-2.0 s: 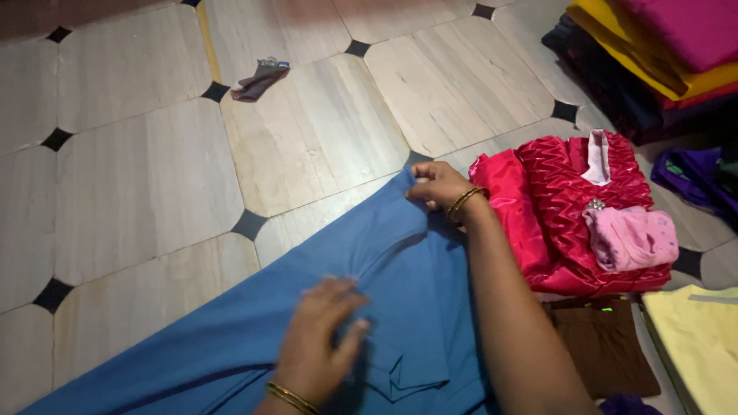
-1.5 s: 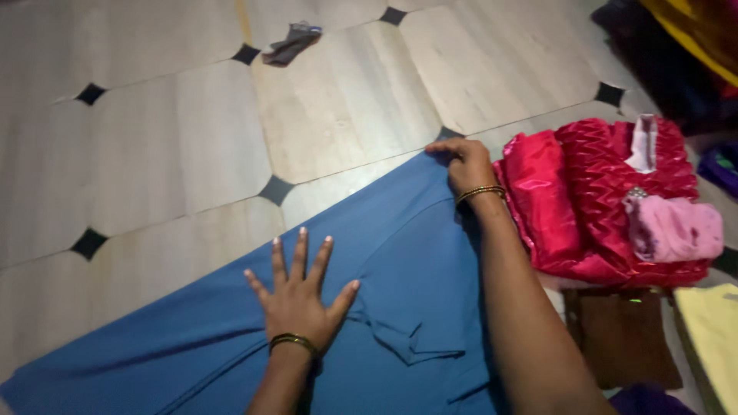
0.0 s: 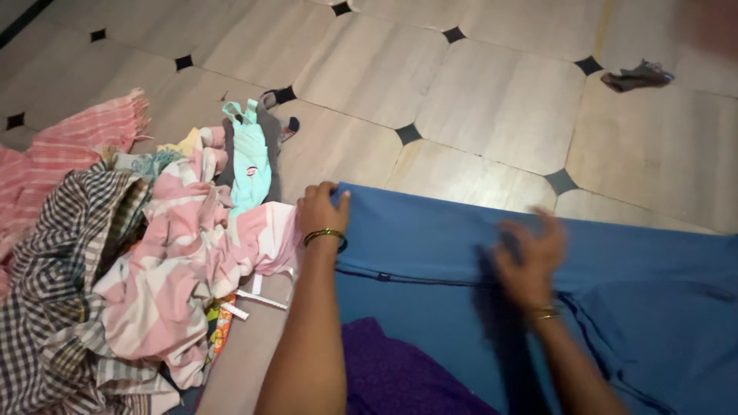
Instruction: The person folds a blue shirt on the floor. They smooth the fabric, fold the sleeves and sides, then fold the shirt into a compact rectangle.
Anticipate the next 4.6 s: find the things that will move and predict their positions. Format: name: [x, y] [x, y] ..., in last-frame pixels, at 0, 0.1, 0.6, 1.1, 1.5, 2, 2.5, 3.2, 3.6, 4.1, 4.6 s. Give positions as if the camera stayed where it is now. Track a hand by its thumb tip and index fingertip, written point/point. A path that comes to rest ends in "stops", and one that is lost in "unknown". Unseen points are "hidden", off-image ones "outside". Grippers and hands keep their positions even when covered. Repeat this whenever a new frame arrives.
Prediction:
blue shirt: [519, 317] [525, 316] [509, 300] [501, 299] [499, 291] [492, 267] [472, 263] [454, 258] [457, 262] [496, 244] [489, 254]
left hand: [348, 194]/[333, 188] [352, 187]/[336, 187] [335, 171]/[326, 174] [332, 185]/[335, 166] [323, 180]/[332, 154] [322, 175]/[324, 137] [439, 204]/[435, 173] [497, 234]/[508, 205] [572, 293]/[580, 271] [589, 284]/[565, 267] [559, 220]/[538, 194]
right hand: [499, 250]/[506, 230] [447, 263]/[453, 239] [429, 268]/[435, 243] [547, 211]/[557, 189] [560, 211]/[565, 206] [566, 190]/[571, 188] [561, 217]/[579, 191] [640, 232]/[629, 220] [624, 272]/[643, 273] [625, 319]/[615, 300] [644, 212]/[642, 209]

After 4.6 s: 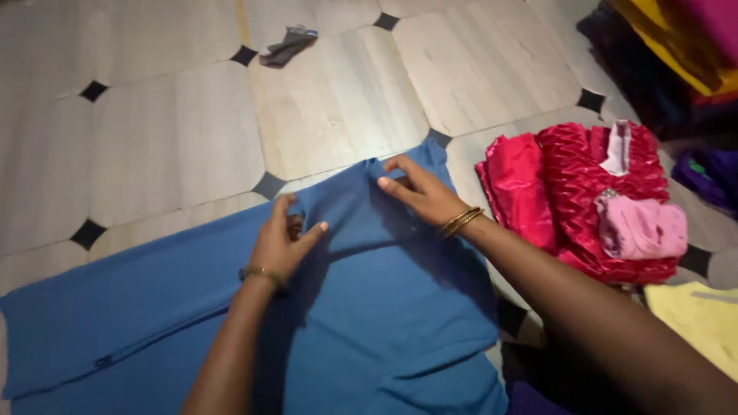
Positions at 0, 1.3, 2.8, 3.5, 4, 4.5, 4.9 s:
blue shirt: [271, 317] [259, 326] [261, 330] [268, 304] [259, 326] [252, 318] [261, 313]
left hand: [325, 232]/[295, 214] [324, 245]/[297, 202] [355, 255]/[334, 212] [289, 277]/[264, 231] [334, 374]/[322, 316] [309, 398]/[312, 372] [283, 385]/[282, 370]
right hand: [383, 186]/[386, 178] [379, 225]/[392, 169] [380, 224]/[391, 169] [379, 218]/[390, 164] [402, 315]/[388, 286] outside/[401, 398] [402, 368]/[410, 360]

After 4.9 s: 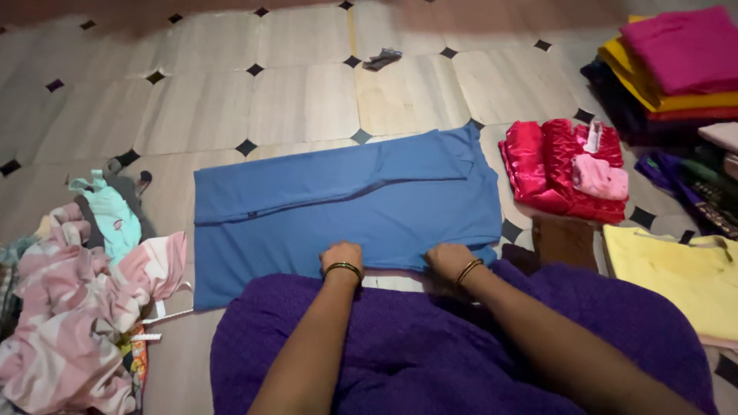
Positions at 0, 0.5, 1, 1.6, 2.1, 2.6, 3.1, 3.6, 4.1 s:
blue shirt: [346, 213] [341, 215] [345, 199] [356, 202] [349, 191] [352, 191] [336, 191] [328, 194] [327, 195]
left hand: [352, 262]/[351, 256] [265, 260]/[258, 250] [227, 230]/[224, 227] [217, 212]/[215, 206] [292, 218]/[291, 209] [271, 229]/[247, 205] [263, 229]/[244, 190] [379, 218]/[376, 196] [376, 221]/[376, 199]
right hand: [431, 268]/[437, 266] [428, 199]/[421, 200] [411, 180]/[413, 176] [454, 170]/[450, 165] [363, 200]/[361, 186] [363, 216]/[380, 182] [404, 212]/[410, 195] [444, 201]/[452, 187] [458, 155]/[459, 152]

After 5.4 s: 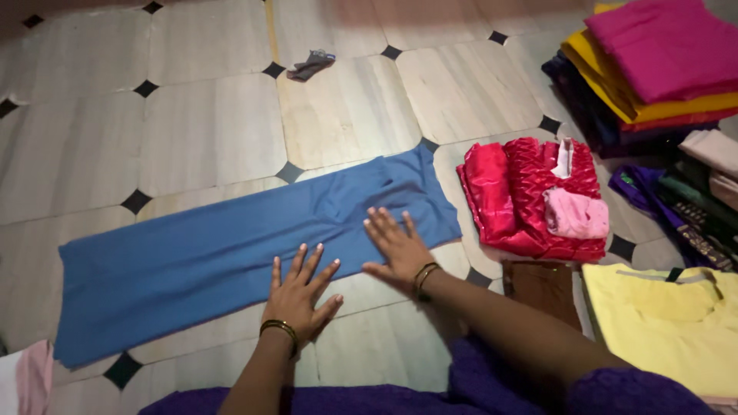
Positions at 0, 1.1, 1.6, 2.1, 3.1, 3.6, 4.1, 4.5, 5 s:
blue shirt: [265, 244] [277, 241] [273, 243] [281, 238] [286, 233] [280, 228] [274, 232] [274, 235] [271, 238]
left hand: [341, 296]/[338, 258] [404, 180]/[402, 166] [382, 128]/[390, 110] [419, 252]/[423, 220] [368, 220]/[377, 215] [360, 233]/[340, 212] [351, 234]/[347, 212] [350, 242]/[341, 215] [345, 247]/[343, 228]
right hand: [365, 267]/[369, 220] [393, 248]/[415, 206] [396, 248]/[404, 209] [402, 251]/[408, 215] [400, 248]/[419, 223] [406, 248]/[424, 208] [397, 193]/[407, 170] [434, 202]/[431, 182] [393, 229]/[414, 190]

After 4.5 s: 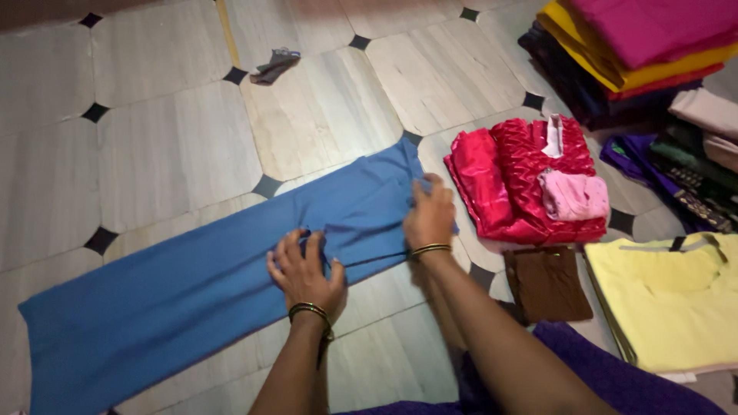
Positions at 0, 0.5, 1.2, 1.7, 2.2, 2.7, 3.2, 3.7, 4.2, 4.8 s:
blue shirt: [248, 271] [244, 274] [244, 274] [252, 271] [254, 271] [252, 273] [251, 289] stops
left hand: [334, 261]/[320, 233] [329, 267]/[324, 246] [336, 244]/[327, 230] [333, 252]/[317, 224] [340, 263]/[312, 223] [376, 280]/[362, 242] [353, 358]/[332, 300] [309, 361]/[279, 304] [312, 347]/[157, 393] [286, 383]/[213, 328]
right hand: [418, 205]/[412, 184] [378, 240]/[395, 196] [378, 246]/[402, 197] [378, 246]/[402, 197] [382, 244]/[398, 197] [387, 249]/[384, 209] [400, 258]/[403, 218] [366, 390]/[338, 350] outside/[86, 414] [51, 405]/outside

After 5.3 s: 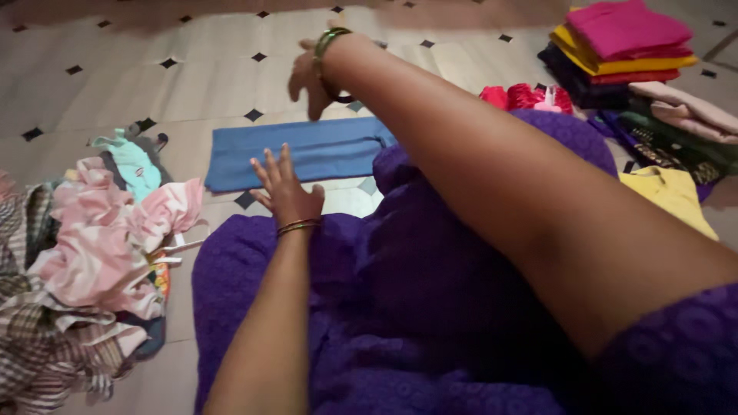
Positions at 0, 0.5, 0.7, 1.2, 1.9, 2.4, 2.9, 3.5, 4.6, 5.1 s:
blue shirt: [329, 150] [329, 150] [329, 150] [329, 150] [362, 156] [359, 158] [356, 160] [352, 161] [364, 152] [385, 150]
left hand: [317, 188]/[283, 144] [313, 183]/[269, 147] [317, 200]/[284, 159] [362, 224]/[367, 192] [361, 190]/[340, 159] [271, 171]/[254, 155] [230, 182]/[213, 185] [217, 178]/[219, 156] [273, 142]/[274, 132] [363, 192]/[363, 164]
right hand: [316, 124]/[294, 98] [365, 151]/[347, 121] [399, 170]/[388, 145] [407, 181]/[401, 162] [371, 194]/[375, 170] [373, 192]/[376, 169] [373, 191]/[375, 169] [367, 189]/[371, 167] stops

